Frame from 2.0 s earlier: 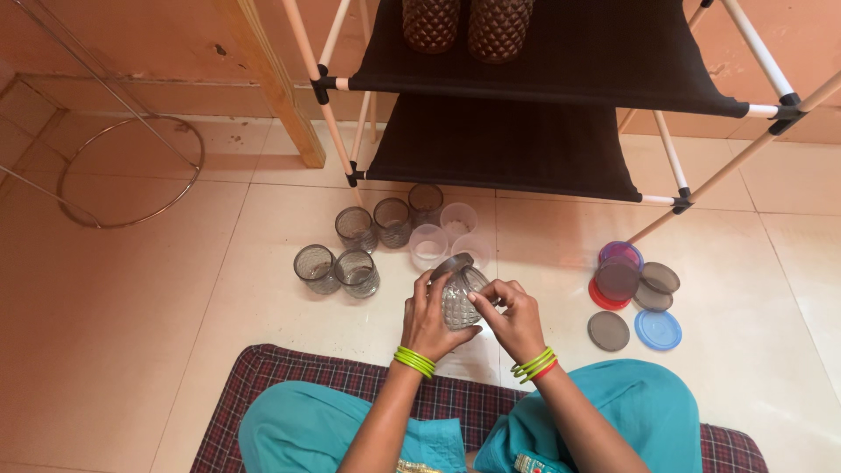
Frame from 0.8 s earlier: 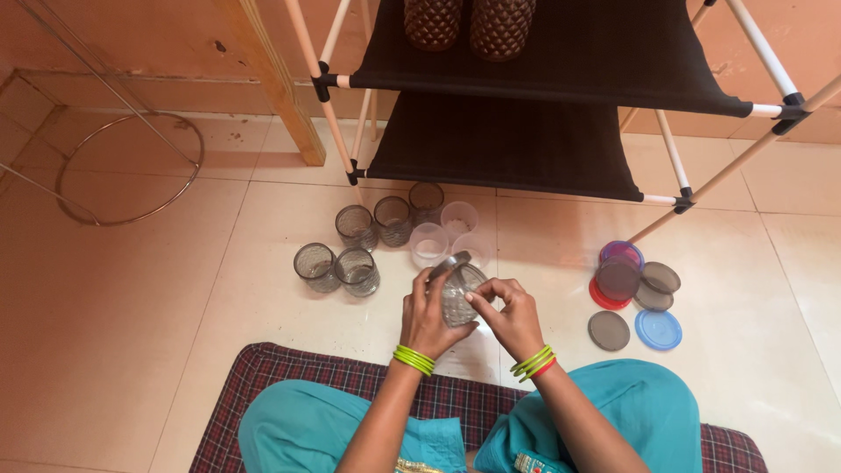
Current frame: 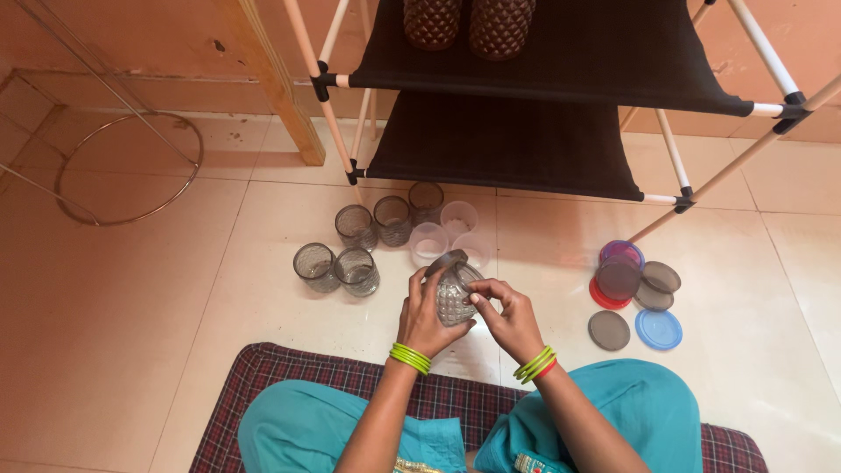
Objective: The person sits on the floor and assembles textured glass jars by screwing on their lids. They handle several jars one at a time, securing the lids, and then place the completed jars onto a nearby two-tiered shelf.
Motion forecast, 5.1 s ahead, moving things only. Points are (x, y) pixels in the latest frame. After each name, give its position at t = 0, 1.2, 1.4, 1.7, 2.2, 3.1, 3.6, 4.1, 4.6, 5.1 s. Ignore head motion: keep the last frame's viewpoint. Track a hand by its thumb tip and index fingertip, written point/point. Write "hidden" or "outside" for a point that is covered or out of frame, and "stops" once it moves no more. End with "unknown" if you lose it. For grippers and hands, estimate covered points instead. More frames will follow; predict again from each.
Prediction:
diamond-textured smoky jar: (457, 294) (460, 305) (454, 309) (463, 321) (469, 308) (457, 298) (460, 302) stops
dark grey screw lid: (447, 261) (464, 264) (476, 274) (492, 290) (511, 292) (498, 300) (496, 304) (495, 304) (494, 301) (501, 300)
left hand: (472, 324)/(441, 266) (460, 320)/(459, 276) (428, 312)/(468, 287) (433, 317)/(477, 300) (471, 333)/(463, 279) (437, 293)/(432, 272) (440, 293)/(436, 274) (442, 294)/(436, 277) (444, 295)/(434, 273) (456, 306)/(436, 272)
right hand: (474, 299)/(473, 292) (507, 265)/(500, 259) (512, 271)/(492, 245) (504, 295)/(476, 262) (517, 299)/(508, 261) (495, 332)/(500, 276) (493, 335)/(498, 277) (493, 336)/(496, 280) (491, 332)/(494, 277) (500, 324)/(499, 273)

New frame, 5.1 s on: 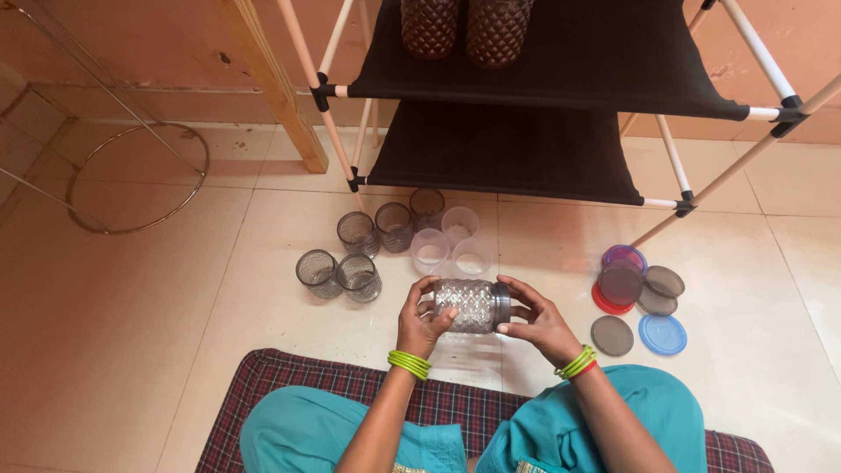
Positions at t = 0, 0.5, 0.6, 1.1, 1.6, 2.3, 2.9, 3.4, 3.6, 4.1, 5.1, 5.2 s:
diamond-textured smoky jar: (465, 306) (472, 306) (466, 301) (456, 303) (467, 302) (471, 306) (467, 308) (467, 311) (463, 307) (465, 306) (464, 282) (464, 277)
dark grey screw lid: (502, 306) (509, 307) (503, 303) (492, 309) (504, 301) (509, 301) (502, 306) (501, 313) (501, 307) (503, 305) (505, 289) (507, 282)
left hand: (457, 312)/(437, 278) (465, 322)/(439, 276) (454, 311)/(434, 271) (420, 286)/(438, 276) (437, 299)/(438, 275) (442, 301)/(450, 275) (461, 317)/(440, 277) (433, 290)/(453, 283) (444, 303)/(441, 275) (433, 298)/(446, 272) (433, 264)/(448, 249) (442, 269)/(444, 239)
right hand: (501, 330)/(500, 279) (506, 327)/(502, 280) (499, 329)/(501, 277) (482, 344)/(489, 293) (494, 300)/(500, 274) (502, 304)/(504, 273) (501, 285)/(489, 283) (481, 333)/(490, 291) (482, 309)/(490, 280) (481, 319)/(495, 278) (478, 314)/(499, 257) (482, 301)/(501, 249)

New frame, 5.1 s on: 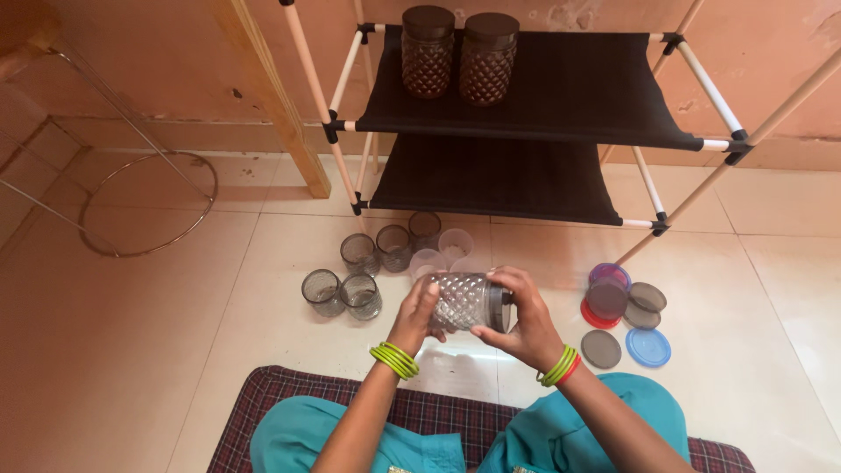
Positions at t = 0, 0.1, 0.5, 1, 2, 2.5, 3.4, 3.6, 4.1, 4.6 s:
diamond-textured smoky jar: (461, 301) (461, 296) (474, 280) (473, 273) (457, 282) (465, 286) (464, 287) (460, 299) (467, 293) (458, 294)
dark grey screw lid: (499, 306) (501, 300) (520, 280) (518, 274) (496, 286) (507, 286) (511, 286) (498, 303) (511, 289) (502, 293)
left hand: (432, 284)/(445, 272) (441, 288)/(441, 262) (455, 300)/(443, 243) (461, 306)/(441, 238) (427, 283)/(429, 251) (457, 323)/(437, 257) (455, 317)/(436, 256) (432, 283)/(443, 268) (460, 315)/(437, 259) (440, 301)/(426, 264)
right hand: (475, 330)/(492, 277) (478, 318)/(494, 270) (493, 299)/(508, 249) (500, 285)/(498, 246) (474, 322)/(478, 268) (490, 295)/(486, 262) (487, 314)/(490, 262) (479, 335)/(475, 292) (488, 305)/(487, 263) (475, 316)/(484, 265)

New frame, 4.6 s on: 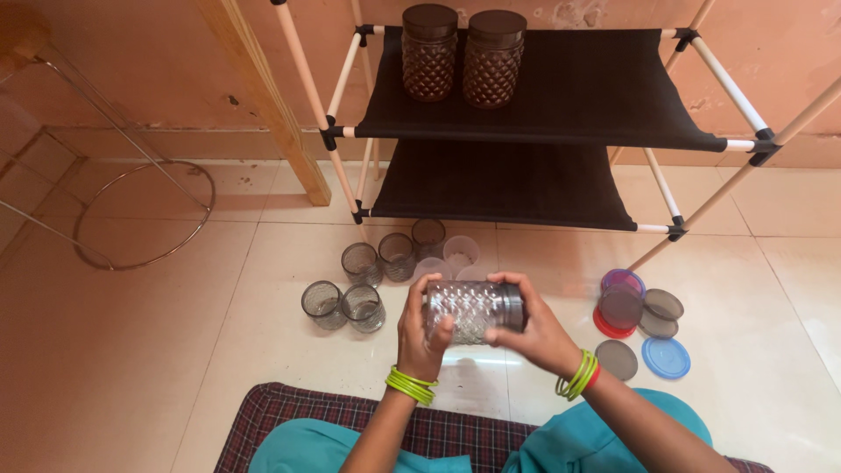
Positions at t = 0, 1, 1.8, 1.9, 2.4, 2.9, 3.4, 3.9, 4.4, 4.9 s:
left hand: (449, 321)/(433, 279) (484, 360)/(451, 290) (465, 336)/(446, 282) (442, 311)/(450, 278) (481, 356)/(449, 289) (451, 319)/(438, 280) (435, 310)/(453, 287) (461, 338)/(449, 283) (484, 355)/(443, 284) (446, 314)/(443, 278)
right hand: (485, 336)/(494, 280) (510, 296)/(489, 293) (497, 306)/(495, 277) (488, 344)/(499, 289) (508, 296)/(489, 291) (487, 325)/(496, 280) (484, 360)/(491, 305) (492, 317)/(496, 279) (505, 293)/(486, 288) (484, 343)/(497, 289)

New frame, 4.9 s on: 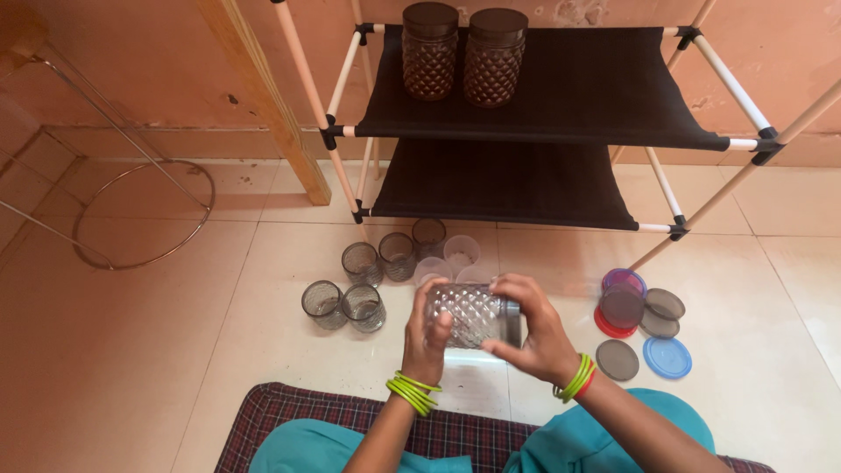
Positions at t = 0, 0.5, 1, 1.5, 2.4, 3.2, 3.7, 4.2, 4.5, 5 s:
diamond-textured smoky jar: (469, 315) (472, 329) (480, 310) (554, 211) (577, 62) (574, 60) (566, 68) stops
dark grey screw lid: (513, 318) (517, 331) (524, 293) (599, 182) (583, 20) (581, 18) (579, 27) stops
dark grey screw lid: (622, 306) (622, 306) (622, 306) (622, 306) (622, 306) (622, 306) (622, 306) (622, 306) (622, 306) (602, 315)
left hand: (447, 315)/(444, 279) (465, 334)/(462, 292) (497, 340)/(451, 283) (553, 242)/(512, 191) (555, 107)/(540, 59) (551, 116)/(525, 70) (534, 189)/(518, 134) (467, 330)/(451, 288) (447, 353)/(434, 313) (444, 350)/(428, 312)
right hand: (485, 345)/(498, 290) (492, 366)/(496, 306) (518, 301)/(518, 262) (561, 241)/(572, 197) (566, 77)/(601, 34) (575, 79)/(609, 34) (567, 161)/(584, 117) (507, 323)/(507, 294) (567, 316)/(580, 291) (628, 313)/(638, 301)

